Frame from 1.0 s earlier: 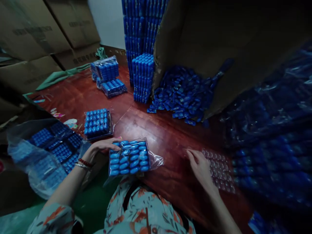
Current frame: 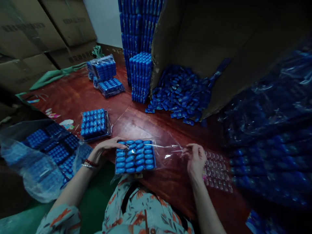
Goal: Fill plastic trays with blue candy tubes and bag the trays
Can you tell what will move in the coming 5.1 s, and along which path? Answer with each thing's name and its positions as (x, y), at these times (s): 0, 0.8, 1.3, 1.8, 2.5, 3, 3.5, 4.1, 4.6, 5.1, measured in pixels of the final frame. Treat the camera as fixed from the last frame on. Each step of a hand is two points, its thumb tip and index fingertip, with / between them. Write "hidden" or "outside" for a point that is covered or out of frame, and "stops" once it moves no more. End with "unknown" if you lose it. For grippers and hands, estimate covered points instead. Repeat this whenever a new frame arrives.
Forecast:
tray of blue candy tubes: (135, 157) (143, 152) (142, 153) (142, 153) (149, 150) (169, 160) (169, 163) (169, 167) stops
clear plastic bag: (145, 156) (150, 154) (152, 156) (152, 156) (153, 151) (140, 139) (142, 125) stops
left hand: (126, 149)/(133, 143) (137, 132)/(140, 128) (123, 160)/(118, 148) (132, 168)/(131, 162) (120, 141)/(121, 145) (115, 121)/(116, 125) (125, 102)/(124, 104) (156, 180)/(158, 174) (151, 184)/(158, 182) (156, 188)/(155, 187)
right hand: (190, 145)/(187, 147) (159, 151)/(161, 149) (156, 154)/(157, 143) (157, 164)/(159, 161) (163, 156)/(163, 159) (181, 171)/(184, 180) unknown

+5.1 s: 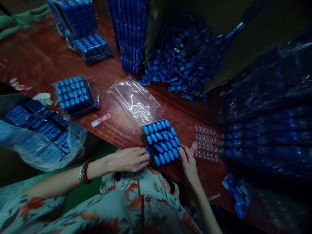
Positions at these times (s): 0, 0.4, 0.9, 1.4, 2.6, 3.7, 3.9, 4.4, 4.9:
left hand: (146, 162)/(146, 161) (147, 162)/(146, 161) (154, 157)/(151, 157) (146, 157)/(155, 152) (145, 156)/(152, 152) (151, 159)/(158, 154) (151, 158)/(158, 153) (150, 157)/(157, 150) (152, 154)/(159, 145)
right hand: (180, 149)/(176, 145) (180, 149)/(176, 145) (180, 148)/(176, 145) (161, 150)/(162, 145) (158, 149)/(158, 146) (164, 147)/(161, 143) (165, 149)/(161, 142) (165, 135)/(167, 134) (167, 135)/(166, 138)

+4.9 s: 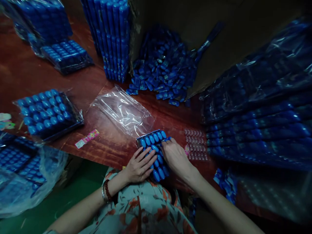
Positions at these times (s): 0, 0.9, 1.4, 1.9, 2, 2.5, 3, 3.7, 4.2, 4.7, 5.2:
right hand: (163, 146)/(162, 149) (166, 148)/(166, 150) (165, 146)/(164, 148) (166, 149)/(166, 152) (166, 149)/(165, 152) (162, 147)/(161, 149) (161, 152)/(158, 150) (164, 153)/(156, 149) (171, 164)/(170, 163) (172, 168)/(173, 168) (170, 167)/(170, 169)

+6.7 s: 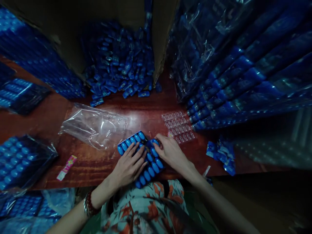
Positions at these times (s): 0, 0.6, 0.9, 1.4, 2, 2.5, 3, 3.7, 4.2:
left hand: (144, 163)/(148, 154) (141, 154)/(147, 146) (147, 150)/(146, 145) (130, 140)/(132, 139) (127, 168)/(126, 158) (125, 169)/(121, 161) (127, 169)/(126, 162) (127, 169)/(125, 163) (122, 168)/(122, 160)
right hand: (155, 143)/(154, 143) (145, 141)/(145, 138) (149, 138)/(147, 138) (145, 152)/(143, 147) (142, 149)/(142, 148) (126, 158)/(128, 153) (132, 157)/(136, 155) (132, 155)/(135, 154) (129, 150)/(138, 150)

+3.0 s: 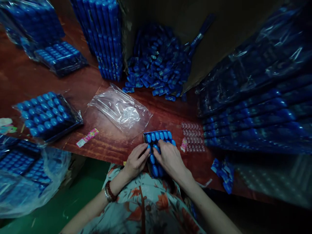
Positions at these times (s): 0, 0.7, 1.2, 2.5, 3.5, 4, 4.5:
left hand: (147, 157)/(152, 149) (147, 156)/(152, 150) (146, 153)/(150, 147) (147, 156)/(150, 149) (148, 157)/(152, 148) (169, 166)/(167, 141) (161, 152)/(162, 137)
right hand: (156, 147)/(158, 147) (156, 145)/(156, 146) (160, 140)/(164, 143) (157, 148)/(156, 148) (161, 145)/(158, 138) (164, 161)/(169, 145) (160, 145)/(159, 131)

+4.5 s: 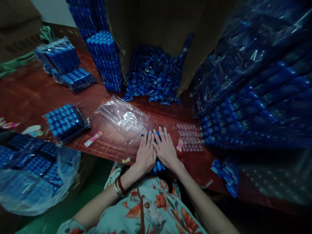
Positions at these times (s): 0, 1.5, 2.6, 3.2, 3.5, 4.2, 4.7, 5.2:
tray of blue candy tubes: (156, 151) (157, 158) (147, 157) (151, 159) (141, 164) (145, 164) (139, 167) (142, 162)
clear plastic bag: (122, 116) (119, 118) (124, 119) (124, 120) (127, 119) (127, 118) (132, 121) (130, 120)
left hand: (155, 150)/(155, 136) (126, 132)/(129, 130) (117, 142)/(125, 135) (116, 122)/(118, 123) (132, 131)/(136, 131) (122, 117)/(118, 119) (133, 118)/(129, 120) (143, 127)/(142, 129)
right hand: (153, 143)/(153, 131) (171, 161)/(169, 158) (164, 161)/(161, 158) (166, 164)/(163, 160) (159, 166)/(154, 159) (162, 166)/(158, 159) (159, 164)/(154, 157) (163, 164)/(155, 155)

